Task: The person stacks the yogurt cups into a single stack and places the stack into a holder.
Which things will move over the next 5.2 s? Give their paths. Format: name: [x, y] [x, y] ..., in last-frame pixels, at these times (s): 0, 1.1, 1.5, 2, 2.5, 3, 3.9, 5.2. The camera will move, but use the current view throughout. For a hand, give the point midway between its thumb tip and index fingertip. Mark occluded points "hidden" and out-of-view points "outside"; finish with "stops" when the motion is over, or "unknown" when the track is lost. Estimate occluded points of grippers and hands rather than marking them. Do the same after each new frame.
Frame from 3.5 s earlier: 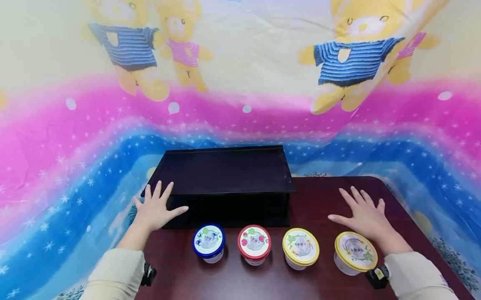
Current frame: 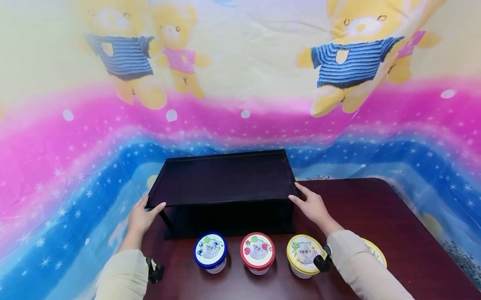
black two-tier rack: [223, 193] [245, 193] [251, 193] [260, 193] [270, 193] [276, 193] stops
left hand: [156, 198] [175, 198] [182, 198] [192, 197] [200, 196] [205, 195] [207, 196] [202, 219]
right hand: [295, 188] [319, 191] [328, 191] [342, 192] [354, 194] [361, 193] [366, 194] [377, 229]

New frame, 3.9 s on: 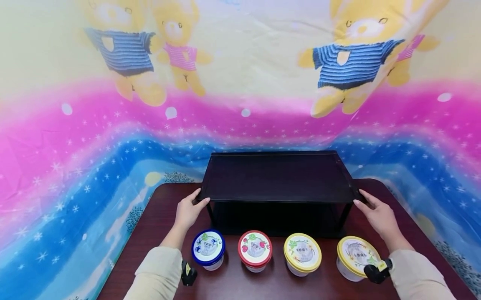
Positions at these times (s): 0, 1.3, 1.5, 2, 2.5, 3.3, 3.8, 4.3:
left hand: [206, 194] [201, 216] [202, 221] [202, 230] [201, 238] [204, 247] stops
right hand: [363, 194] [373, 229] [373, 235] [374, 248] [372, 255] stops

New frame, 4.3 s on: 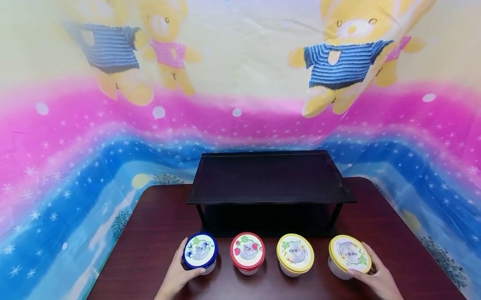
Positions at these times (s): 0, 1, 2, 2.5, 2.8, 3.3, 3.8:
blue-lidded yogurt cup: [200, 253] [197, 247] [209, 232] [224, 227] [238, 226] [264, 226] [292, 230]
left hand: [197, 254] [194, 248] [205, 231] [219, 227] [233, 224] [259, 224] [288, 226]

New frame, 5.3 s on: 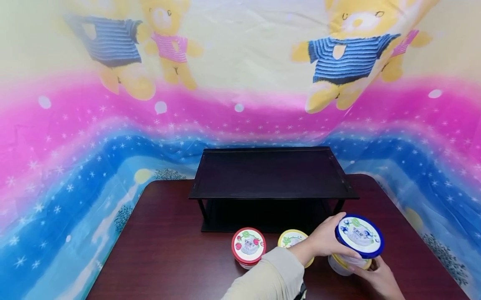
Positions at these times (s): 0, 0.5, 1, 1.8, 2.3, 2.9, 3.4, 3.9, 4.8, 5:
left hand: [356, 232] [358, 232] [363, 236] [359, 235] [351, 232] [330, 231] [311, 231] [286, 233] [252, 234] [249, 234]

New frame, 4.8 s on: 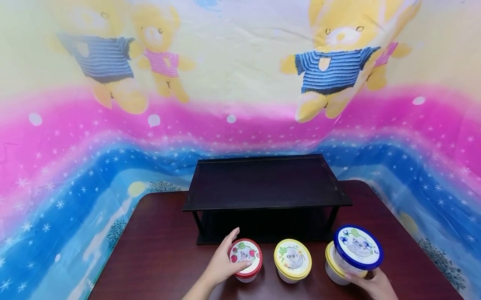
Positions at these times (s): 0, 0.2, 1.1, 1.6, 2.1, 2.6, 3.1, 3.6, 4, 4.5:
red-lidded yogurt cup: [245, 260] [245, 260] [245, 259] [245, 259] [245, 260] [244, 259] [245, 252] [255, 244] [270, 232] [292, 218]
left hand: [247, 245] [244, 246] [242, 258] [242, 257] [243, 258] [242, 257] [242, 250] [251, 241] [266, 228] [288, 214]

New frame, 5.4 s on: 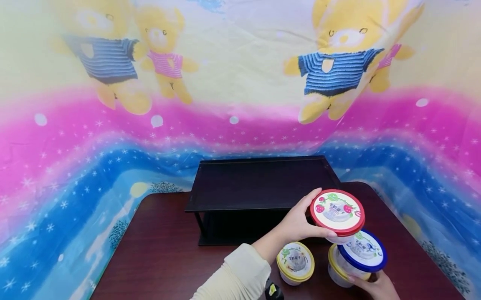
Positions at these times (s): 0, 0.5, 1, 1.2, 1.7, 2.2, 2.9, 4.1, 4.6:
red-lidded yogurt cup: [336, 217] [362, 225] [368, 229] [371, 232] stops
left hand: [331, 209] [357, 215] unknown

